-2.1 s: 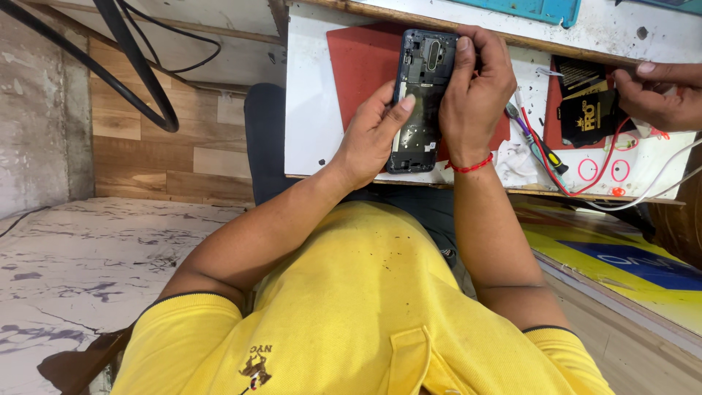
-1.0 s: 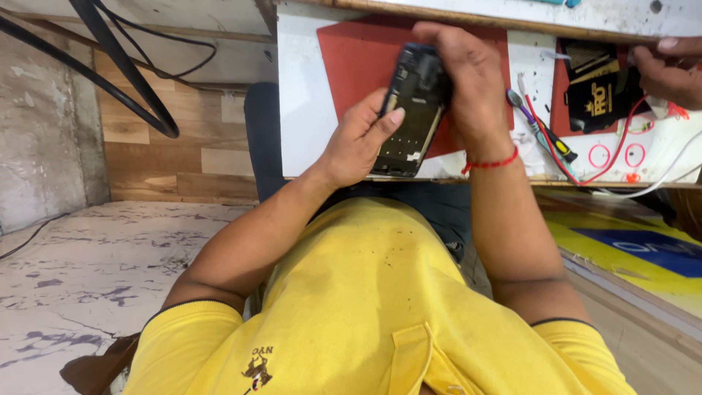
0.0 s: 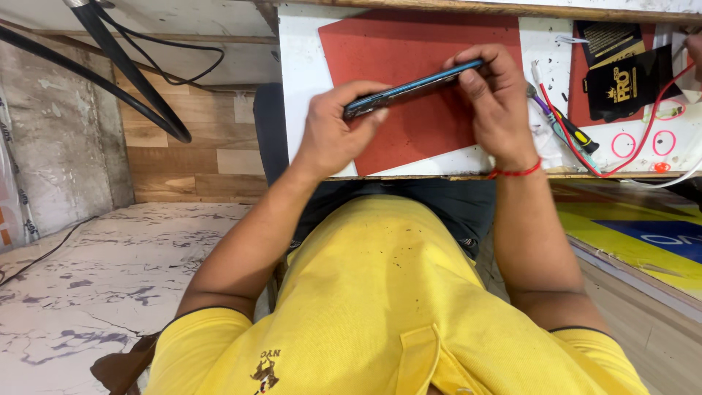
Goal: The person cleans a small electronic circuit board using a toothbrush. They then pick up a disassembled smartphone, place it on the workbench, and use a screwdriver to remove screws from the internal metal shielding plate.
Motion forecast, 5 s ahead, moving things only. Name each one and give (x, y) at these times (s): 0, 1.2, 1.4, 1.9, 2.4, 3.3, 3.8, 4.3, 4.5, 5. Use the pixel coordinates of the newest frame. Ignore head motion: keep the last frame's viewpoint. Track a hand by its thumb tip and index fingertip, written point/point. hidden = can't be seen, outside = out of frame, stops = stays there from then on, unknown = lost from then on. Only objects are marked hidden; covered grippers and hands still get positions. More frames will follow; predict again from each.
disassembled blue-edged smartphone: (412, 89) (462, 64) (438, 61) (422, 70) (431, 63) (461, 79) (412, 55) (412, 66) stops
left hand: (387, 111)/(386, 90) (445, 79)/(447, 50) (417, 58)/(422, 46) (406, 78)/(406, 61) (413, 72)/(412, 58) (434, 85)/(431, 67) (398, 50)/(393, 30) (384, 81)/(384, 61) (387, 86)/(388, 67) (370, 74)/(355, 49)
right hand: (462, 69)/(463, 58) (457, 78)/(467, 45) (439, 89)/(453, 44) (439, 80)/(446, 54) (482, 53)/(474, 38) (457, 76)/(462, 54) (434, 75)/(435, 49) (457, 69)/(457, 55) (455, 70)/(457, 62) (546, 78)/(556, 69)

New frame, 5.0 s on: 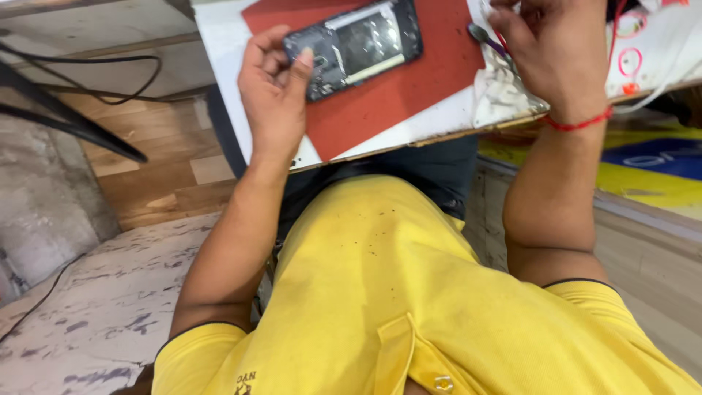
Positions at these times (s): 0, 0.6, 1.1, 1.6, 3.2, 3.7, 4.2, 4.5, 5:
disassembled blue-edged smartphone: (353, 46) (369, 52) (345, 52) (355, 42) (327, 56) stops
yellow and black screwdriver: (539, 78) (539, 78) (531, 84) (622, 35) hidden (340, 47) (339, 63) (326, 69) (295, 88)
left hand: (310, 61)/(290, 37) (347, 103)/(290, 36) (345, 97)/(297, 39) (346, 93)/(297, 36) (340, 100)/(291, 30) (333, 94)/(300, 42) stops
right hand: (494, 29)/(503, 17) (556, 82)/(553, 74) (557, 90)/(570, 76) (643, 58)/(648, 44) unknown

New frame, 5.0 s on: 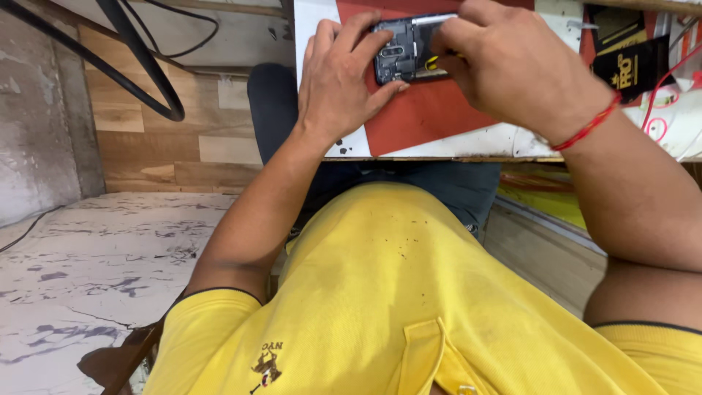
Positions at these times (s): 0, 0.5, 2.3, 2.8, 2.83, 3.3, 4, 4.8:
yellow and black screwdriver: (437, 61) (436, 66) hidden hidden hidden hidden hidden (481, 30)
left hand: (400, 91)/(387, 36) (401, 91)/(391, 35) (403, 105)/(384, 32) (403, 103)/(383, 34) (402, 104)/(383, 34) (400, 104)/(384, 32) stops
right hand: (440, 58)/(455, 47) (445, 67)/(447, 53) outside unknown

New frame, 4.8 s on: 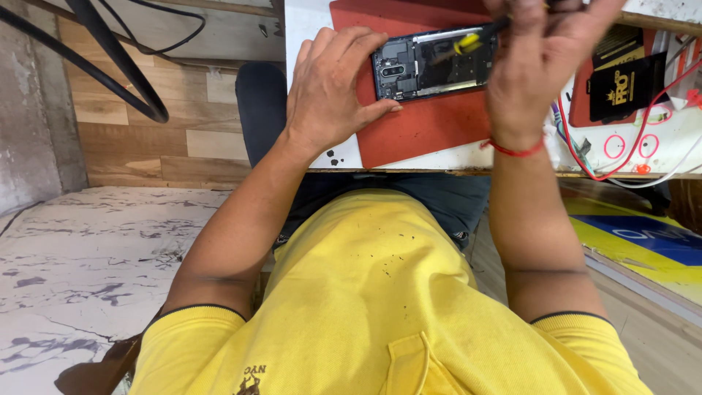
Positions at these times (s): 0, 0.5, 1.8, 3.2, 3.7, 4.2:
yellow and black screwdriver: (483, 36) (468, 19) (472, 21) (463, 38) (458, 45) (459, 49)
left hand: (393, 112)/(382, 37) (393, 111)/(381, 37) (397, 110)/(385, 44) (390, 69)/(382, 61) (389, 69)/(381, 61) (394, 77)/(382, 54)
right hand: outside outside (472, 18)/outside (464, 31)/(504, 17) (453, 38)/(492, 26) (468, 32)/(494, 36)

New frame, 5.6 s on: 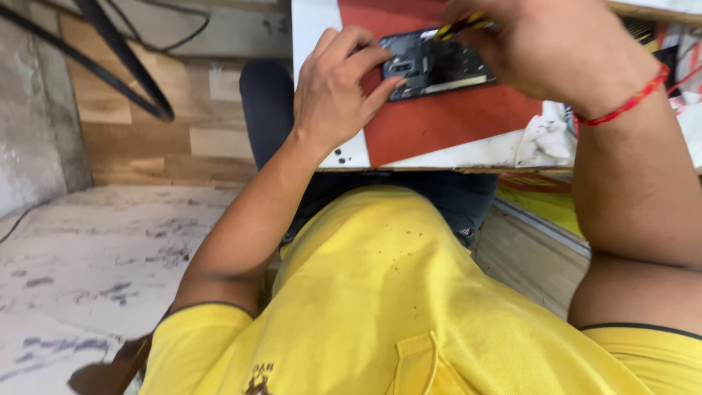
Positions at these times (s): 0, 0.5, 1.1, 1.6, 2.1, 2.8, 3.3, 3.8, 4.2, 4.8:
yellow and black screwdriver: (463, 24) (463, 10) (473, 11) (466, 7) (457, 15) hidden hidden hidden hidden hidden
left hand: (397, 86)/(386, 57) (400, 99)/(384, 45) (396, 111)/(392, 68) (395, 121)/(391, 83) (394, 119)/(389, 83) (395, 108)/(391, 82) (390, 100)/(387, 77) stops
right hand: (473, 35)/(469, 22) (447, 31)/(448, 15) (459, 30)/(461, 5) (457, 24)/outside (449, 21)/outside outside unknown

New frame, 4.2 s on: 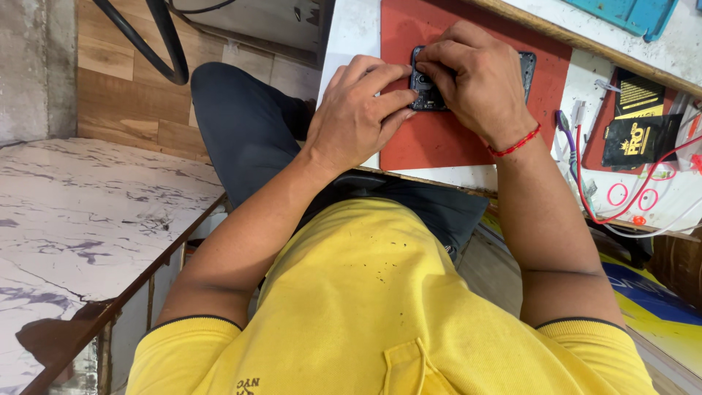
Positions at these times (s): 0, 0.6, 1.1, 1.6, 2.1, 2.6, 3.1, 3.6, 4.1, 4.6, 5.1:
yellow and black screwdriver: hidden hidden hidden hidden hidden hidden (483, 122) (504, 68) (488, 74) stops
right hand: (427, 67)/(426, 61) (506, 65)/(500, 58) (428, 69)/(428, 64) (433, 66)/(436, 64) (430, 71)/(426, 66) (439, 72)/(437, 62) (473, 120)/(516, 103) (481, 73)/(546, 68) (465, 70)/(527, 75) stops

